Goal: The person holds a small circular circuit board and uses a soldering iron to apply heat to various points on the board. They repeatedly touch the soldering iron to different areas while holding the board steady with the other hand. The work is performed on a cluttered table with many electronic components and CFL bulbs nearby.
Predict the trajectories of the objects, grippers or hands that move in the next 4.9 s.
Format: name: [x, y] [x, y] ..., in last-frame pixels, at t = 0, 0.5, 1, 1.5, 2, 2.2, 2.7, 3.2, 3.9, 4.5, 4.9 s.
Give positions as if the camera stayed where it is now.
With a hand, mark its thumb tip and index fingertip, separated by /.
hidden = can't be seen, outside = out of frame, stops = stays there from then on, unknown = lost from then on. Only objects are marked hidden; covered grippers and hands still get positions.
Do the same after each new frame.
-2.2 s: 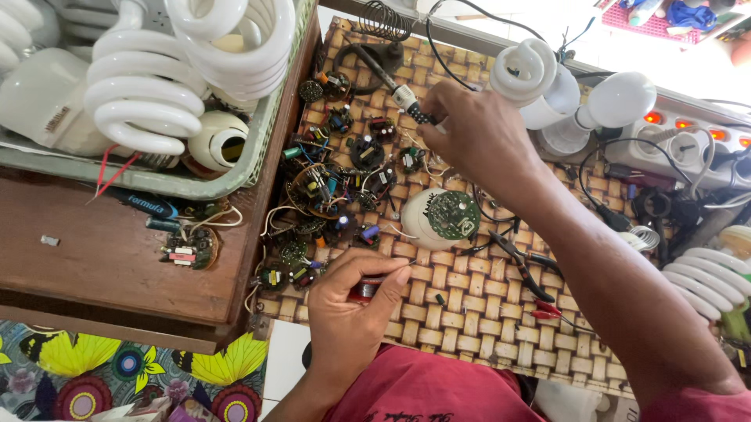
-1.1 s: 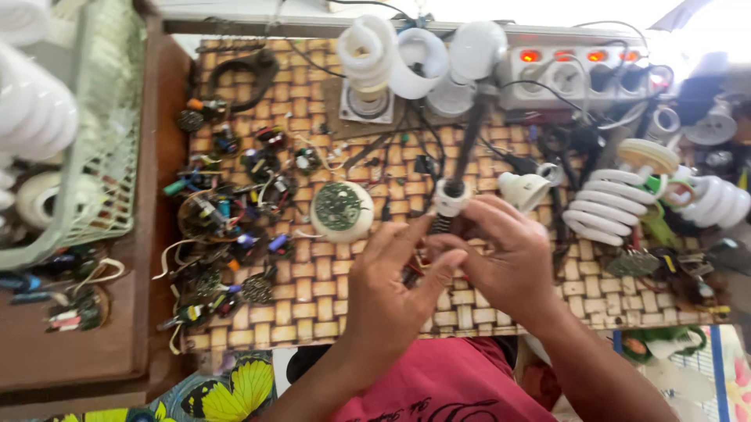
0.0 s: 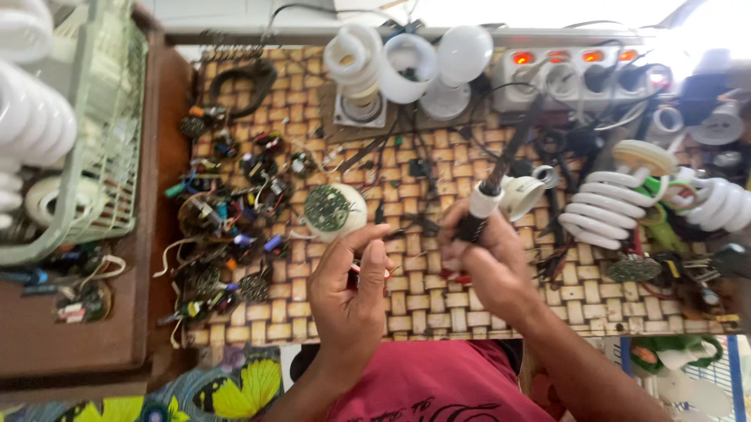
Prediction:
soldering iron with white collar: [487, 195] [429, 219] [399, 225] [403, 205] [454, 199] [468, 199] [496, 182] [493, 182] [513, 184] [512, 182] [532, 184]
red spool of solder wire: [365, 277] [334, 296] [301, 308] [279, 297] [281, 261] hidden hidden hidden hidden hidden hidden
round green circuit board on white bulb housing: [329, 209] [329, 209] [329, 209] [329, 209] [333, 210] [335, 210] [339, 209] [342, 210] stops
left hand: [375, 247]/[386, 232] [324, 266]/[348, 254] [335, 282]/[334, 286] [316, 270]/[310, 269] [295, 225]/[289, 232] [300, 225]/[295, 230] [300, 217]/[303, 220] [303, 217]/[303, 217] [301, 220]/[306, 218] [303, 225]/[311, 217] [308, 223]/[310, 220]
right hand: [453, 255]/[449, 229] [392, 257]/[389, 258] [366, 267]/[371, 266] [376, 240]/[382, 246] [458, 219]/[450, 165] [476, 214]/[467, 162] [501, 196]/[494, 153] [500, 201]/[486, 153] [515, 201]/[509, 151] [516, 197]/[509, 150] [533, 205]/[526, 154]

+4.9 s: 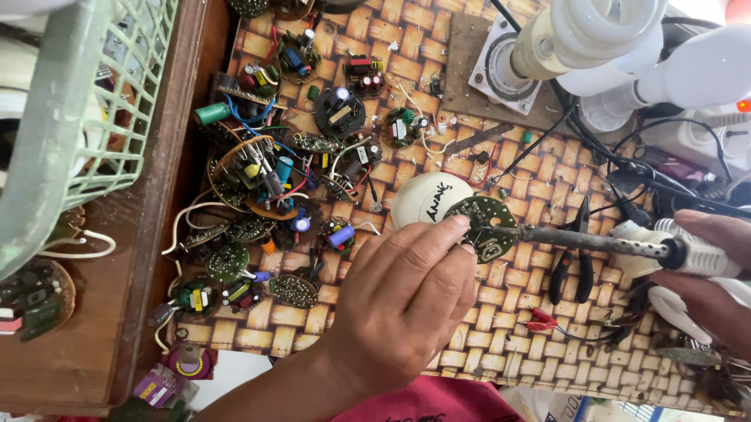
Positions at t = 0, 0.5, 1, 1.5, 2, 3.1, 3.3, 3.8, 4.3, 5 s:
soldering iron with white collar: [672, 253] [666, 250] [659, 247] [657, 246] [656, 258] [659, 258] [659, 257] [656, 254] [671, 218] [531, 191]
red spool of solder wire: hidden hidden hidden hidden hidden hidden hidden hidden [448, 294] [459, 337]
left hand: [473, 266]/[468, 256] [477, 254]/[470, 257] [478, 250]/[472, 250] [474, 248]/[474, 251] [482, 251]/[479, 246] [491, 255]/[481, 249] [491, 256]/[483, 247] [479, 251]/[477, 249] [484, 265]/[480, 256] [498, 294]/[493, 289]
right hand: [661, 276]/[683, 216] [658, 274]/[678, 221] [654, 280]/[666, 223] [658, 275]/[669, 222] [660, 294]/[670, 229] [673, 231]/[650, 274] [682, 233]/[668, 233] [679, 234]/[667, 231] [650, 245]/[648, 204] [501, 229]/[498, 223]

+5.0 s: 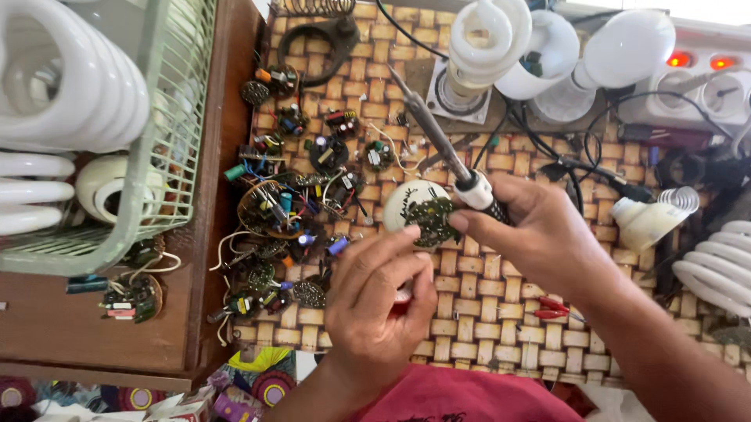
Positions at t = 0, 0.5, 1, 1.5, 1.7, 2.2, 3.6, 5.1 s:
soldering iron with white collar: [469, 184] [465, 161] [464, 166] [460, 172] [472, 178] [559, 255] [547, 243] [549, 244]
red spool of solder wire: [401, 298] [402, 274] [401, 278] [408, 276] [408, 275] hidden [418, 273] [420, 268]
left hand: [430, 263]/[423, 260] [425, 243]/[424, 237] [422, 243]/[420, 242] [422, 241]/[422, 243] [418, 238]/[420, 242] [429, 243]/[427, 248] [429, 237]/[430, 243] [425, 231]/[432, 238]
right hand: [450, 219]/[451, 215] [455, 194]/[444, 191] [456, 195]/[441, 194] [449, 203]/[433, 199] [484, 194]/[467, 228] [568, 271]/[566, 232] [549, 266]/[554, 227] [548, 263]/[551, 224]

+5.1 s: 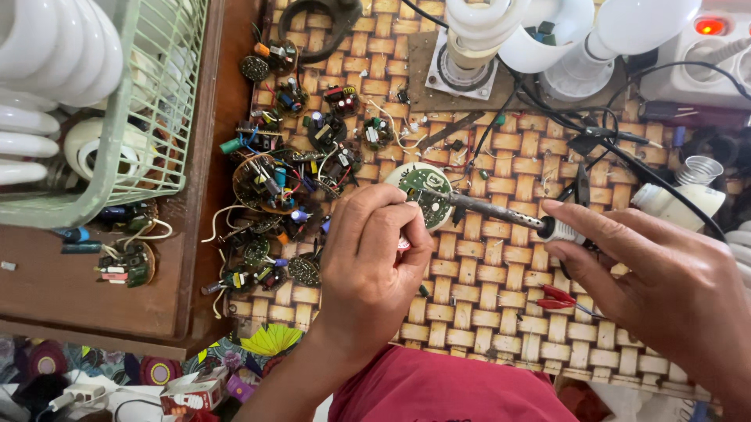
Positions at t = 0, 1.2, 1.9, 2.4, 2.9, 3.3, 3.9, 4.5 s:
red spool of solder wire: [401, 245] [394, 244] [394, 241] [392, 240] [393, 239] [388, 244] [379, 247] [378, 254]
left hand: [408, 207]/[414, 213] [406, 207]/[408, 215] [401, 206]/[405, 214] [403, 204]/[404, 214] [406, 205]/[408, 213] [407, 208]/[405, 206] [399, 208]/[395, 209] [399, 213]/[394, 216]

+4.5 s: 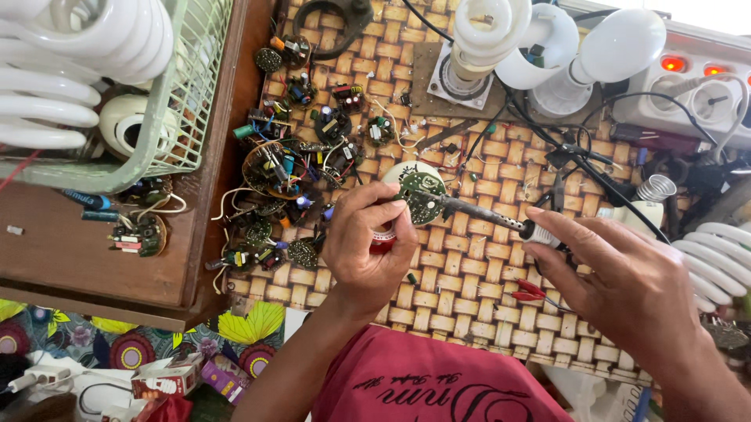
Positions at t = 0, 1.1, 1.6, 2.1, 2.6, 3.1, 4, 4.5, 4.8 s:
soldering iron with white collar: [529, 230] [539, 222] [493, 190] [470, 173] [489, 191] [485, 213] [497, 201] [540, 224] [532, 233]
red spool of solder wire: [381, 239] [383, 238] [395, 243] [394, 248] [412, 272] [436, 279] [396, 263] [404, 230] [407, 229]
round green circuit board on white bulb housing: [420, 195] [426, 194] [444, 193] [435, 194] [437, 194] stops
left hand: [403, 204]/[398, 206] [406, 205]/[403, 205] [420, 216]/[417, 214] [419, 218]/[414, 218] [441, 242]/[433, 239] [466, 255]/[459, 246] [440, 241]/[438, 227] [433, 199]/[426, 201] [435, 197]/[429, 200]
right hand: [530, 246]/[534, 213] [542, 240]/[544, 206] [481, 215]/[484, 200] [455, 198]/[456, 186] [469, 215]/[466, 194] [462, 246]/[460, 224] [476, 229]/[479, 211] [547, 237]/[545, 209] [536, 245]/[538, 221]

